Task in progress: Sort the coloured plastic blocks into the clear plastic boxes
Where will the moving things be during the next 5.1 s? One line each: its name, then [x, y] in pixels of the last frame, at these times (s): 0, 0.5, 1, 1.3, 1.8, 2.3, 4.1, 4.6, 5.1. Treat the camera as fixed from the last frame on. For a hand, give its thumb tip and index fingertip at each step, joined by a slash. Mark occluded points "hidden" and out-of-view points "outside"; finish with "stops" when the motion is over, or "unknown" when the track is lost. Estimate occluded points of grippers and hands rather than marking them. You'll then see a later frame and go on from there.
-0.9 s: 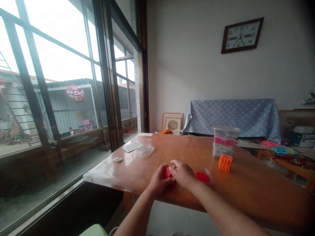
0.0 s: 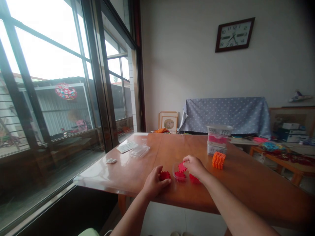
left hand: [169, 181]/[163, 167] [169, 182]/[165, 171] [170, 182]/[165, 172] [169, 182]/[165, 171] [167, 183]/[164, 171] [165, 183]/[164, 172] [163, 185]/[164, 171] unknown
right hand: [185, 164]/[183, 162] [183, 171]/[182, 167] [181, 169]/[181, 167] [183, 171]/[182, 170] [183, 168]/[182, 169] [177, 169]/[175, 166] [183, 173]/[182, 169] [180, 168]/[177, 165] [168, 178]/[163, 170]

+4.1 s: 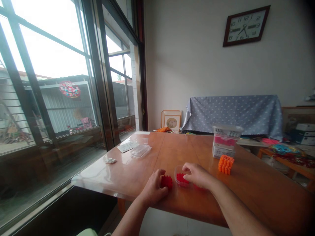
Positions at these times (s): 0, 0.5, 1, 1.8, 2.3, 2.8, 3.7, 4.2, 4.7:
clear plastic box: [190, 180] [190, 180] [190, 180] [190, 180] [190, 180] [190, 180] [199, 179] [201, 179] [205, 177]
red plastic block: hidden hidden [166, 177] [183, 175] stops
red plastic block: hidden hidden hidden hidden hidden hidden [166, 180] [166, 179] [175, 166]
right hand: [186, 177]/[185, 173] [183, 172]/[180, 169] [170, 184]/[163, 173] [189, 180]/[183, 170] [188, 179]/[182, 170] [184, 179]/[181, 170] [209, 164]/[208, 171] stops

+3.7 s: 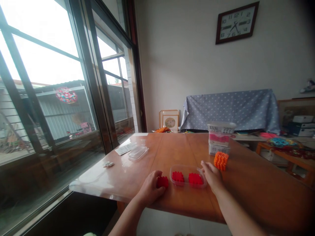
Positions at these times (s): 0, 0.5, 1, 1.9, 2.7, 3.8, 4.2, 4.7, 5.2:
clear plastic box: [188, 177] [192, 178] [198, 175] [209, 176] [193, 176] [194, 174] stops
red plastic block: [163, 180] [163, 179] [170, 166] hidden [196, 177] stops
red plastic block: hidden hidden hidden hidden [164, 180] [173, 168] [177, 171] [181, 176] [181, 177]
left hand: [162, 190]/[163, 176] [164, 188]/[164, 174] [172, 171]/[171, 162] unknown

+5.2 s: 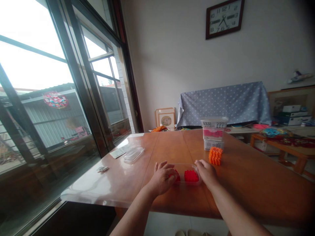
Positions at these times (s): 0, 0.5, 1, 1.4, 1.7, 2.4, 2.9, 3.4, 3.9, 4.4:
clear plastic lid: [134, 154] [134, 154] [134, 154] [134, 154] [134, 154] [134, 154] [134, 154] [134, 154] [139, 160] [146, 161]
red plastic block: [159, 185] [159, 185] [157, 182] [160, 168] [183, 169] [189, 173] [191, 176] stops
left hand: [175, 176]/[178, 179] [154, 183]/[157, 173] [154, 189]/[157, 181] [158, 172]/[158, 170] [180, 176]/[181, 169] [186, 174]/[187, 169] [152, 166]/[152, 164] unknown

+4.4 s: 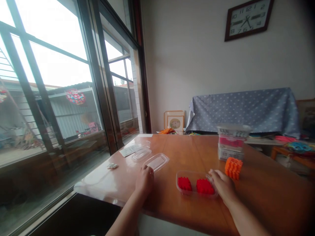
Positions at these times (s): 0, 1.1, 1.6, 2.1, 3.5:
clear plastic lid: [156, 163] [187, 161] [196, 179] [197, 181] [195, 179]
left hand: [152, 173]/[153, 175] [174, 171]/[175, 173] [185, 186]/[189, 189] [187, 190]/[189, 193] [180, 180]/[178, 183]

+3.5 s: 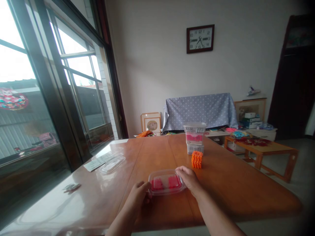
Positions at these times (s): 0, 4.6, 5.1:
clear plastic box: [166, 185] [174, 152] [174, 152]
clear plastic lid: [166, 180] [174, 148] [174, 148]
clear plastic box: [117, 149] [114, 162] [114, 162]
left hand: [152, 186]/[150, 189] [132, 171]/[127, 170] [127, 164]/[126, 164]

